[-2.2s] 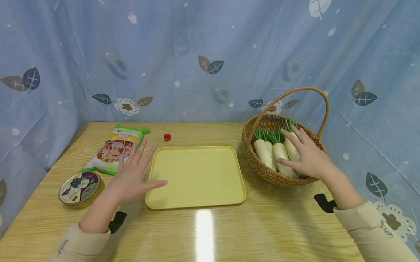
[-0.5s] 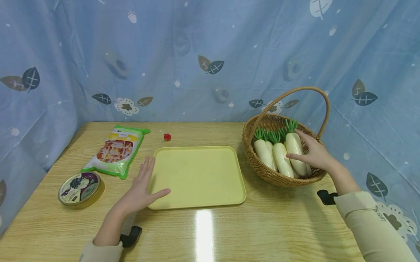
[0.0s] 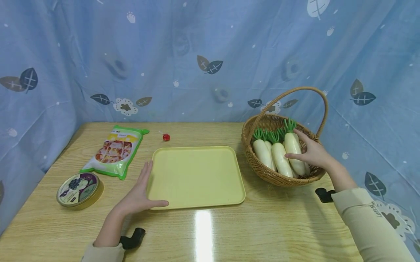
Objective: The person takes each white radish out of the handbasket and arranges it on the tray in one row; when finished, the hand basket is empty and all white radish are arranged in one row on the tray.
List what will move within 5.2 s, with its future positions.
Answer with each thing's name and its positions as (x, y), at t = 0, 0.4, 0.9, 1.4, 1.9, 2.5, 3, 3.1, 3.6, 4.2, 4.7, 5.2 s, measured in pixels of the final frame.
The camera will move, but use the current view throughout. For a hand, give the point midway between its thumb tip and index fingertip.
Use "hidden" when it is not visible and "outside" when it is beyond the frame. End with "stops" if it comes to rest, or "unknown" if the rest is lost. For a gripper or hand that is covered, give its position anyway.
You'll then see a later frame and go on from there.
white radish with green leaves: (295, 153) (295, 153) (296, 152) (300, 148) (301, 145) (295, 149) (292, 157) (291, 159) (284, 168) (262, 173) (234, 173) (215, 170)
right hand: (293, 142) (292, 142) (294, 141) (300, 136) (300, 132) (294, 136) (291, 143) (290, 145) (280, 154) (258, 161) (229, 162) (211, 161)

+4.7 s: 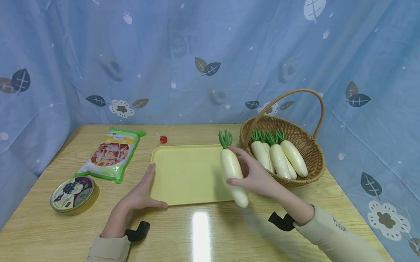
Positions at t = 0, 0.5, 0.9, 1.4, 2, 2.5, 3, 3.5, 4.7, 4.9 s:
white radish with green leaves: (234, 175) (214, 173) (204, 171) (194, 172) (184, 173) (177, 175) (168, 177) (163, 179) stops
right hand: (228, 164) (210, 163) (201, 161) (191, 162) (180, 164) (173, 165) (164, 167) (159, 170) (170, 170) (175, 168)

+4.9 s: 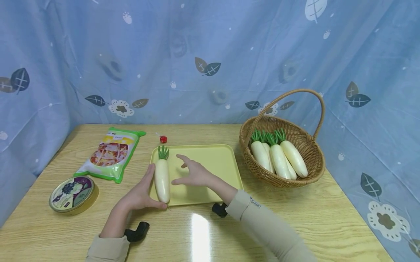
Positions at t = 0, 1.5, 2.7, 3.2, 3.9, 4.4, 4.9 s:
right hand: (174, 169) (224, 157) (255, 155) (261, 153) (267, 150) (270, 149) (274, 153)

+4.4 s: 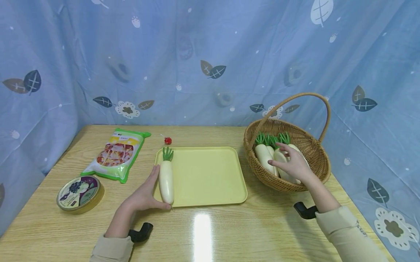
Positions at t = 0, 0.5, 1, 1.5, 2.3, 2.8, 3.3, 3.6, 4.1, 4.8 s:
white radish with green leaves: (283, 164) (283, 164) (283, 164) (284, 165) (284, 164) (286, 159) (290, 156) (288, 156) (282, 158) (273, 160)
right hand: (275, 152) (278, 156) (278, 158) (279, 162) (283, 157) (286, 150) (291, 146) (288, 146) (281, 147) (274, 149)

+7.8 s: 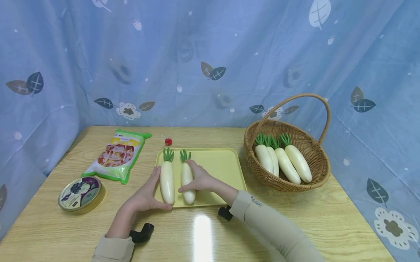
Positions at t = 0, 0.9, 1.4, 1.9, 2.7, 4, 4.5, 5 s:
right hand: (182, 175) (177, 173) (178, 174) (182, 172) (201, 166) (248, 149) (260, 145) (263, 147)

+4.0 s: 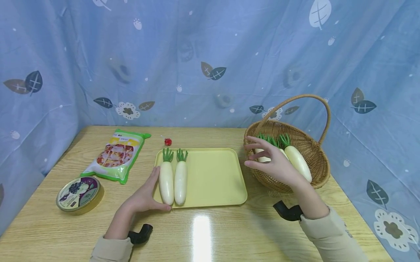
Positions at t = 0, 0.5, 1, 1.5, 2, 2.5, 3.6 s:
right hand: (248, 150) (260, 146) (263, 148) (264, 150) (264, 154) (264, 155) (271, 148)

